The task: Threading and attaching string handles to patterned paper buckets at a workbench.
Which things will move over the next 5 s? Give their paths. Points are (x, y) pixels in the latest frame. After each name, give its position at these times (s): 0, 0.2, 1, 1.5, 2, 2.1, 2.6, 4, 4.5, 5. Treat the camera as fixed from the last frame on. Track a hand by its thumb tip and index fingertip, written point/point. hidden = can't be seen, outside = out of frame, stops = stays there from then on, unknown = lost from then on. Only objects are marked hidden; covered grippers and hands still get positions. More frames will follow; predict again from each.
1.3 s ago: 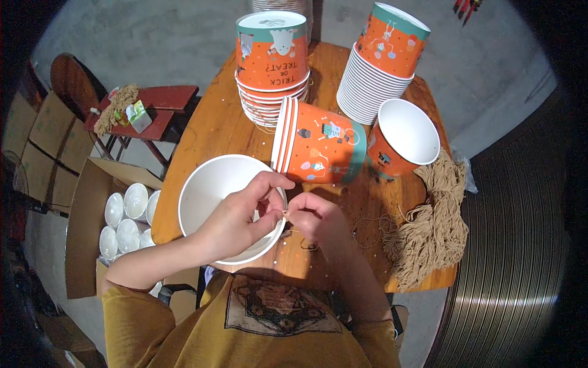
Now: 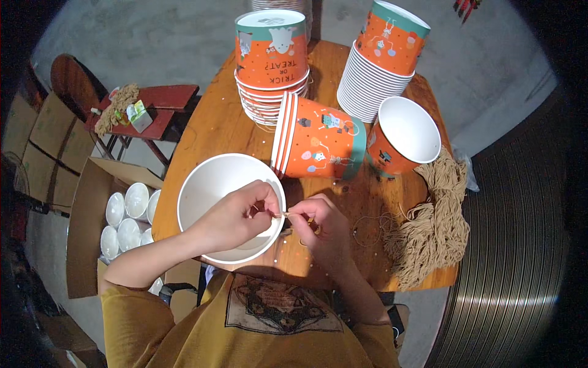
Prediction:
paper bucket with white interior: (231, 208) (231, 207) (234, 208) (235, 208) (235, 209) (235, 209) (234, 208) (237, 205) (244, 197) (245, 194)
tan twine string: (285, 214) (286, 215) (284, 215) (292, 222) (290, 220) (290, 219) (291, 220) (256, 225) (247, 208) (250, 190)
left hand: (267, 219)/(272, 214) (268, 217)/(271, 214) (278, 215)/(271, 215) (275, 216)/(269, 215) (276, 217)/(269, 216) (275, 216)/(270, 215) (272, 211)/(268, 212) (219, 239)/(223, 225) (251, 223)/(241, 221) (237, 236)/(230, 233)
right hand: (291, 217)/(298, 209) (293, 219)/(300, 211) (288, 221)/(294, 210) (296, 231)/(306, 216) (297, 225)/(304, 219) (298, 226)/(304, 220) (295, 224)/(302, 213) (263, 208)/(263, 204) (255, 205)/(259, 203) (259, 182)/(270, 183)

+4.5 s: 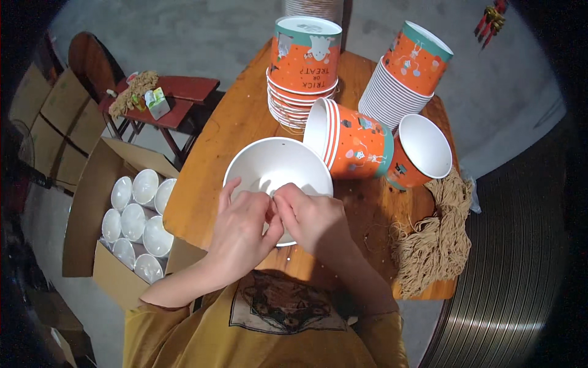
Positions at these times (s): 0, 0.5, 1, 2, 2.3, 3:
tan twine string: (273, 202) (278, 187) (253, 196) (318, 191) (324, 197) (312, 204)
left hand: (276, 218)/(267, 214) (260, 229)/(254, 226) (226, 223)/(231, 215) (312, 225)/(308, 196) (319, 218)/(319, 217) (298, 208)/(299, 200)
right hand: (281, 201)/(285, 199) (286, 179)/(296, 182) (300, 172)/(298, 166) (332, 215)/(326, 211) (336, 220)/(332, 211) (320, 209)/(318, 203)

